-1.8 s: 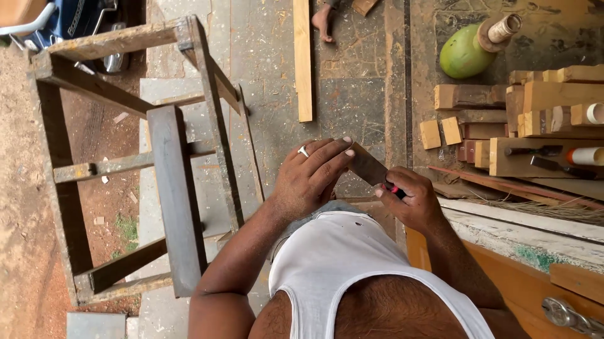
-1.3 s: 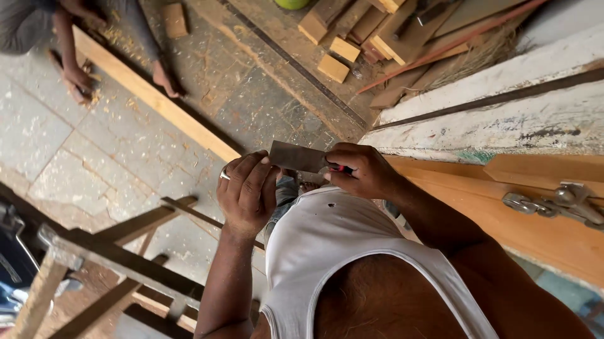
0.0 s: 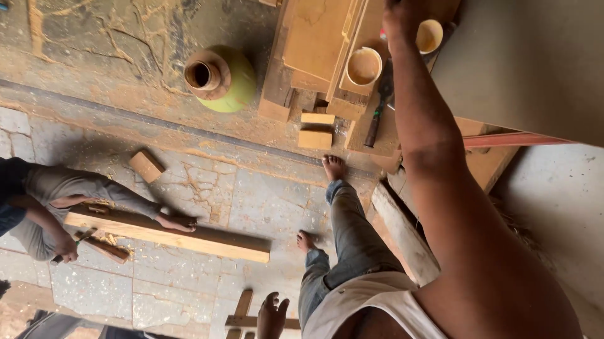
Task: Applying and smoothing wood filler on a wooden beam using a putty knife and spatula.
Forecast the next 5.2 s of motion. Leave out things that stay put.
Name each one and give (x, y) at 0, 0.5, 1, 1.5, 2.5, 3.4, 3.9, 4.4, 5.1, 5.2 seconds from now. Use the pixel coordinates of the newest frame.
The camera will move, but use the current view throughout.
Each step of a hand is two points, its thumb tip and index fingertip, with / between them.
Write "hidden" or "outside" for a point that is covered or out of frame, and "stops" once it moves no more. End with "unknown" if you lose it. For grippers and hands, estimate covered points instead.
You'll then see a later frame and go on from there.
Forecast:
wide chisel with dark wooden handle and green tape: (380, 104) (396, 90) (425, 91) (445, 76) (258, 334) (196, 329) (228, 327) outside outside outside
white plastic tub with orange base: (428, 37) (428, 37) (428, 37) (432, 58) (161, 253) (152, 245) (156, 277) outside outside outside
left hand: (286, 297)/(275, 289) (282, 271)/(273, 264) (288, 257)/(280, 248) (296, 254)/(289, 245) (140, 261)/(149, 228) (141, 255)/(143, 222) (151, 285)/(151, 255) outside outside outside
right hand: outside (373, 112)/(389, 111) (397, 96)/(409, 83) (423, 75)/(433, 71) (295, 310)/(277, 288) (228, 304)/(208, 264) (266, 301)/(236, 272) outside outside outside

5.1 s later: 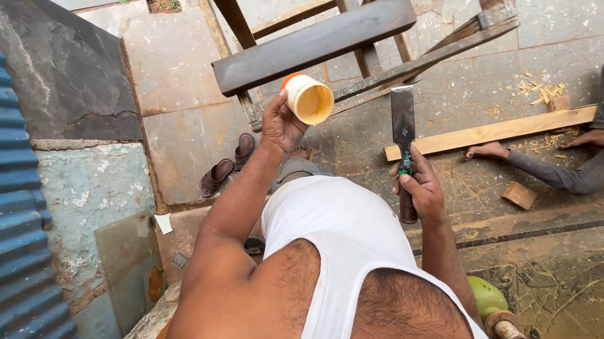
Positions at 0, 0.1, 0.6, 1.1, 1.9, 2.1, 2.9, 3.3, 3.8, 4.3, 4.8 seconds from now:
wide chisel with dark wooden handle and green tape: (406, 156) (384, 139) (324, 92) (311, 90) (321, 100) (347, 99) (341, 92) (377, 75) (384, 70) (372, 83) (343, 113)
white plastic tub with orange base: (308, 98) (278, 80) (224, 47) (262, 49) (218, 69) (233, 82) (246, 76) (252, 74) (256, 71) (268, 69) (296, 66)
left hand: (285, 90)/(303, 85) (256, 79)/(276, 72) (205, 57)/(223, 49) (240, 52)/(264, 47) (203, 78)/(223, 68) (214, 87)/(234, 79) (224, 80)/(243, 75) (228, 79)/(247, 74) (231, 75)/(251, 70) (247, 68)/(266, 67) (272, 60)/(295, 60)
right hand: (403, 177)/(408, 145) (383, 159)/(388, 130) (324, 109)/(327, 82) (311, 108)/(314, 82) (322, 117)/(325, 88) (344, 118)/(352, 90) (336, 110)/(342, 82) (373, 91)/(386, 65) (375, 88)/(387, 61) (367, 100)/(375, 72) (352, 139)/(349, 107)

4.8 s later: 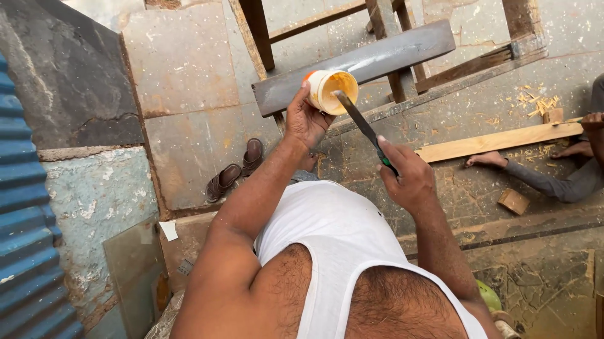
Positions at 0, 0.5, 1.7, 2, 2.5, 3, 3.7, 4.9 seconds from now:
wide chisel with dark wooden handle and green tape: (374, 140) (408, 198) outside outside outside (442, 318) (381, 256) (378, 249)
white plastic tub with orange base: (330, 91) (371, 128) outside outside outside stops
left hand: (303, 81)/(323, 79) (357, 110)/(368, 109) (377, 289)/(376, 276) (363, 273)/(360, 260) (356, 267)/(358, 253) (332, 254)/(325, 245) (322, 288)/(317, 273) (387, 239)/(384, 233)
right hand: (381, 165)/(382, 136) (388, 194)/(397, 183) outside outside outside (436, 309)/(438, 310) (381, 274)/(375, 261) (394, 293)/(402, 273)

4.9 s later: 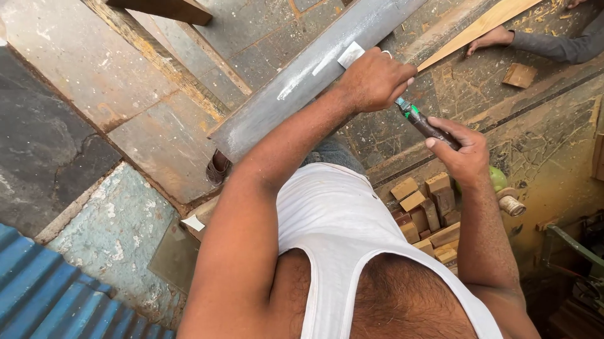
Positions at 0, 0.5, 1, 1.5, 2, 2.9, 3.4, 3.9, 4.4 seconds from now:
wide chisel with dark wooden handle and green tape: (400, 102) (395, 121) (441, 77) (420, 95) (326, 152) (428, 66) (334, 134) (362, 128) (440, 63)
left hand: (409, 83)/(404, 80) (387, 102)/(386, 97) (448, 55)/(440, 53) (414, 72)/(418, 68) (315, 138)/(325, 126) (419, 45)/(424, 42) (325, 119)/(333, 109) (352, 113)/(360, 98) (434, 43)/(441, 35)
right hand: (429, 143)/(433, 119) (430, 152)/(427, 135) (478, 108)/(479, 93) (461, 124)/(460, 108) (369, 174)/(364, 161) (470, 90)/(470, 73) (373, 158)/(367, 145) (398, 149)/(393, 136) (477, 87)/(477, 74)

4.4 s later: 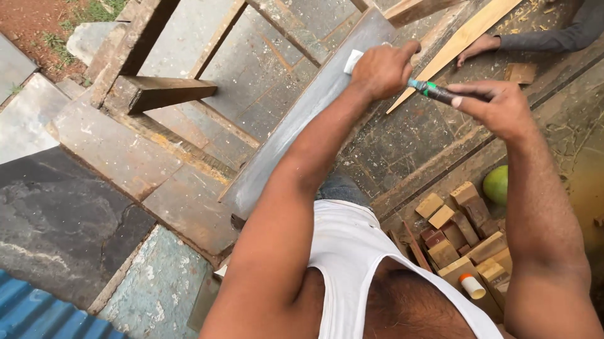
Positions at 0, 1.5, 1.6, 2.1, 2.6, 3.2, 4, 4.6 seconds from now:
wide chisel with dark wooden handle and green tape: (413, 83) (348, 179) (310, 222) (392, 135) (418, 81) (369, 101) (415, 97) (378, 137)
left hand: (403, 63)/(411, 53) (336, 167)/(343, 152) (293, 208)/(297, 196) (384, 118)/(389, 102) (408, 56)/(417, 43) (356, 77)/(367, 67) (408, 80)/(416, 66) (368, 119)/(375, 107)
right hand: (455, 104)/(454, 89) (381, 194)/(373, 185) (350, 235)/(339, 223) (433, 151)/(429, 142) (463, 103)/(463, 88) (416, 122)/(415, 107) (457, 120)/(457, 106) (415, 153)/(412, 144)

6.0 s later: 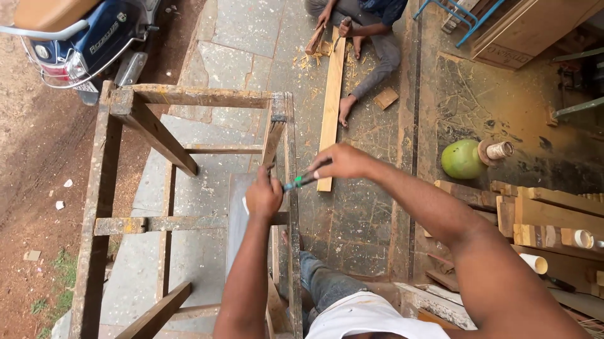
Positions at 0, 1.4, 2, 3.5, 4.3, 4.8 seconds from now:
wide chisel with dark wooden handle and green tape: (288, 186) (258, 186) (264, 217) (297, 197) (296, 203) (284, 212)
left hand: (273, 177)/(269, 166) (244, 175)/(243, 168) (249, 208)/(250, 195) (282, 188)/(281, 178) (281, 190)/(280, 180) (268, 204)/(269, 195)
right hand: (317, 176)/(312, 170) (292, 190)/(287, 180) (299, 214)/(294, 205) (329, 191)/(324, 184) (325, 198)/(321, 193) (314, 207)/(310, 203)

